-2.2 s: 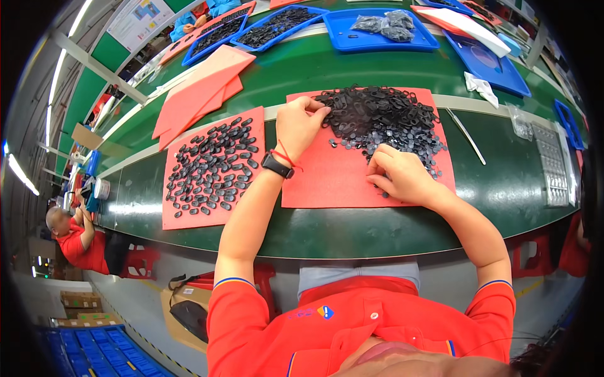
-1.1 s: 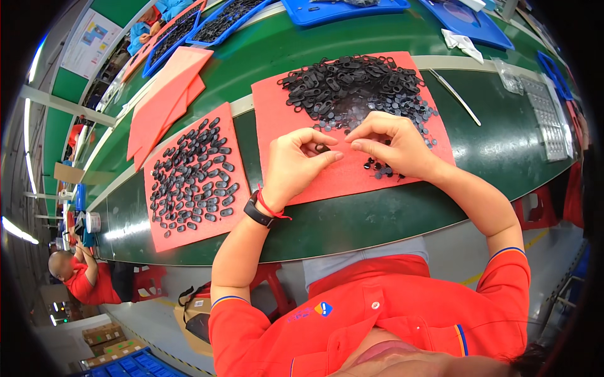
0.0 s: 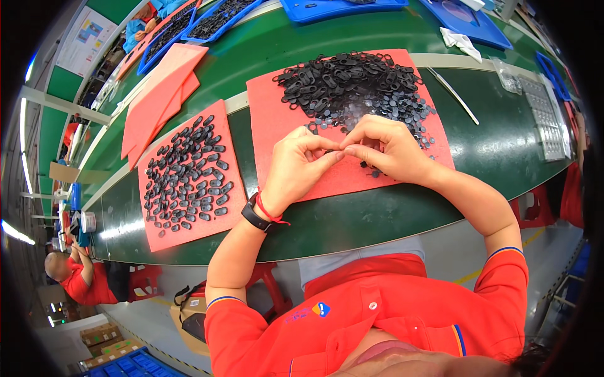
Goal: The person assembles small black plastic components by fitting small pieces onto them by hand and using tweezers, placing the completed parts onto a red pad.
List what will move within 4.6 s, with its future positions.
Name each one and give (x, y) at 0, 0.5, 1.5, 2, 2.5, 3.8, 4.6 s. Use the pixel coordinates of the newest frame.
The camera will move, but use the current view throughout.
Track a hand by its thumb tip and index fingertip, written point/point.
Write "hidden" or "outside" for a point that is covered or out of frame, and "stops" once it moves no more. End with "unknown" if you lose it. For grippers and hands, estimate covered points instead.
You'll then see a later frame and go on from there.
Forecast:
black oval plastic frame: hidden hidden (341, 140) (343, 141) (345, 143) (346, 150) (349, 154)
left hand: (339, 155)/(335, 147) (335, 145)/(335, 142) (333, 140)/(339, 133) (336, 139)/(340, 134) (338, 143)/(342, 136) (342, 148)/(343, 142) (343, 151)/(345, 147)
right hand: (352, 150)/(349, 146) (353, 150)/(346, 145) (353, 139)/(357, 136) (356, 134)/(362, 133) (355, 136)/(362, 135) (353, 147)/(354, 147) (353, 151)/(357, 150)

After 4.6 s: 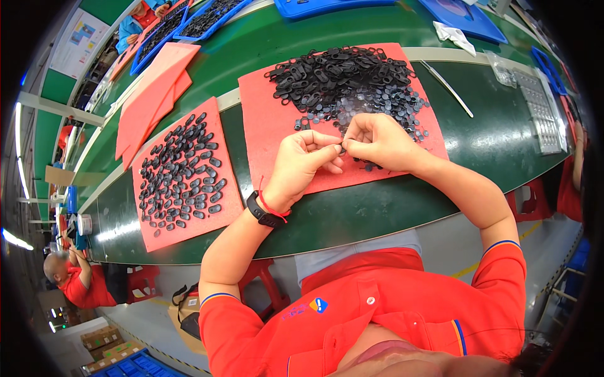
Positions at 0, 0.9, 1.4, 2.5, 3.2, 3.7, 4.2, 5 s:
black oval plastic frame: (342, 148) (340, 142) (340, 145) (256, 115) hidden hidden hidden hidden
left hand: (336, 146)/(338, 141) (335, 140)/(336, 135) (337, 143)/(337, 136) (246, 114)/(246, 109) (249, 110)/(246, 104) (307, 127)/(298, 118) (311, 127)/(304, 124) (315, 125)/(318, 116)
right hand: (346, 146)/(350, 145) (347, 137)/(350, 142) (346, 143)/(349, 143) (347, 141)/(351, 136) (349, 135)/(338, 126) (346, 132)/(322, 120) (347, 137)/(335, 131) (352, 129)/(343, 124)

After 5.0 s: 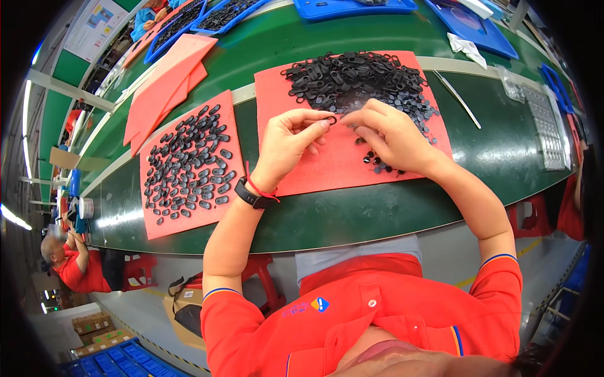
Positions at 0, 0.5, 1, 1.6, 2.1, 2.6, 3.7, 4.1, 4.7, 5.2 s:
black oval plastic frame: (329, 121) (339, 128) (343, 137) (345, 137) (345, 139) stops
left hand: (328, 125)/(331, 116) (334, 129)/(337, 121) (339, 136)/(343, 130) (341, 138)/(344, 132) (342, 138)/(343, 132) stops
right hand: (364, 131)/(355, 125) (359, 126)/(359, 122) (355, 132)/(362, 131) (354, 133)/(363, 133) (353, 134)/(363, 133) (353, 136)/(358, 140) (356, 145)/(358, 147) (354, 145)/(359, 146) (353, 139)/(356, 143) (353, 140)/(355, 143)

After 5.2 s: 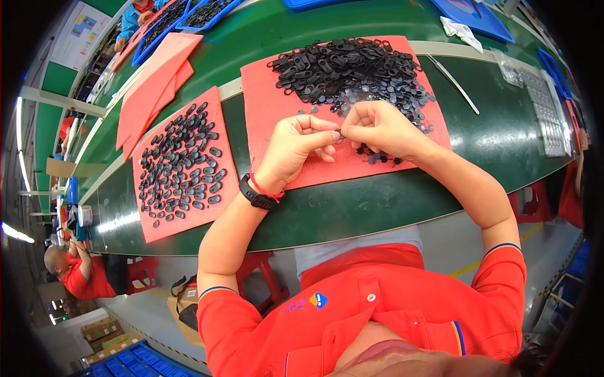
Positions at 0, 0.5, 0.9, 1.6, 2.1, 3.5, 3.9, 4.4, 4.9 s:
left hand: (334, 132)/(334, 128) (337, 134)/(336, 129) (337, 132)/(336, 128) (338, 131)/(338, 126) (340, 133)/(338, 128) (341, 132)/(340, 128) (325, 120)/(334, 116) (333, 120)/(338, 118) (197, 133)/(194, 131)
right hand: (345, 130)/(347, 133) (345, 135)/(348, 134) (346, 132)/(351, 132) (349, 131)/(352, 132) (348, 133)/(351, 134) (348, 132)/(352, 133) (348, 117)/(351, 127) (346, 118)/(349, 127) (355, 131)/(356, 128)

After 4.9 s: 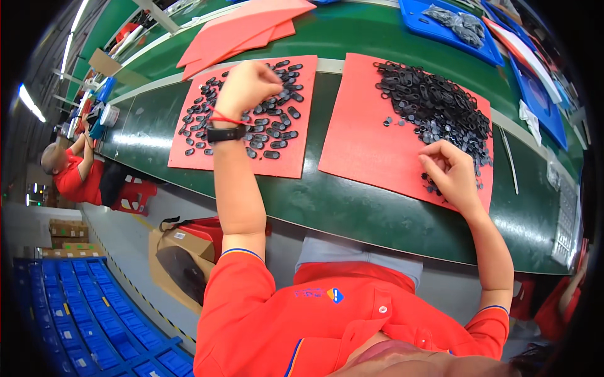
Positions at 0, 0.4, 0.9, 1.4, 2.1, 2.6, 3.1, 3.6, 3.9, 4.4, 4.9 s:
black oval plastic frame: hidden hidden hidden hidden (399, 99) (402, 112) (405, 125) (413, 137) (412, 143) (413, 150) (414, 150)
small dark round insert: hidden hidden hidden (421, 157) (415, 155) (417, 151) (419, 147) (421, 144) (416, 146) (416, 152) (416, 152)
left hand: (281, 87)/(277, 83) (336, 78)/(330, 73) (390, 121)/(381, 108) (392, 108)/(392, 103) (392, 101)/(395, 95) (404, 125)/(396, 121) (404, 127)/(401, 121) (408, 133)/(409, 128) (410, 141)/(412, 137) (411, 149)/(413, 143) (411, 150)/(413, 145)

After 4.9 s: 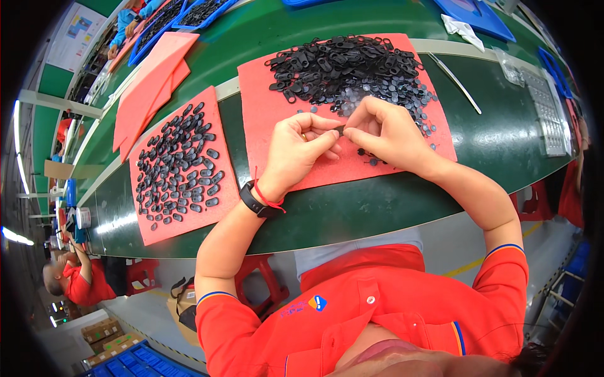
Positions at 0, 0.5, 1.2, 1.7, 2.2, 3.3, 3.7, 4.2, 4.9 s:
right hand: (351, 130)/(354, 125) (350, 127)/(357, 134) (350, 131)/(354, 131) (351, 132)/(355, 134) (351, 134)/(355, 135) (352, 139)/(355, 139) (352, 141)/(356, 140) (352, 141)/(357, 140) (349, 130)/(352, 132)

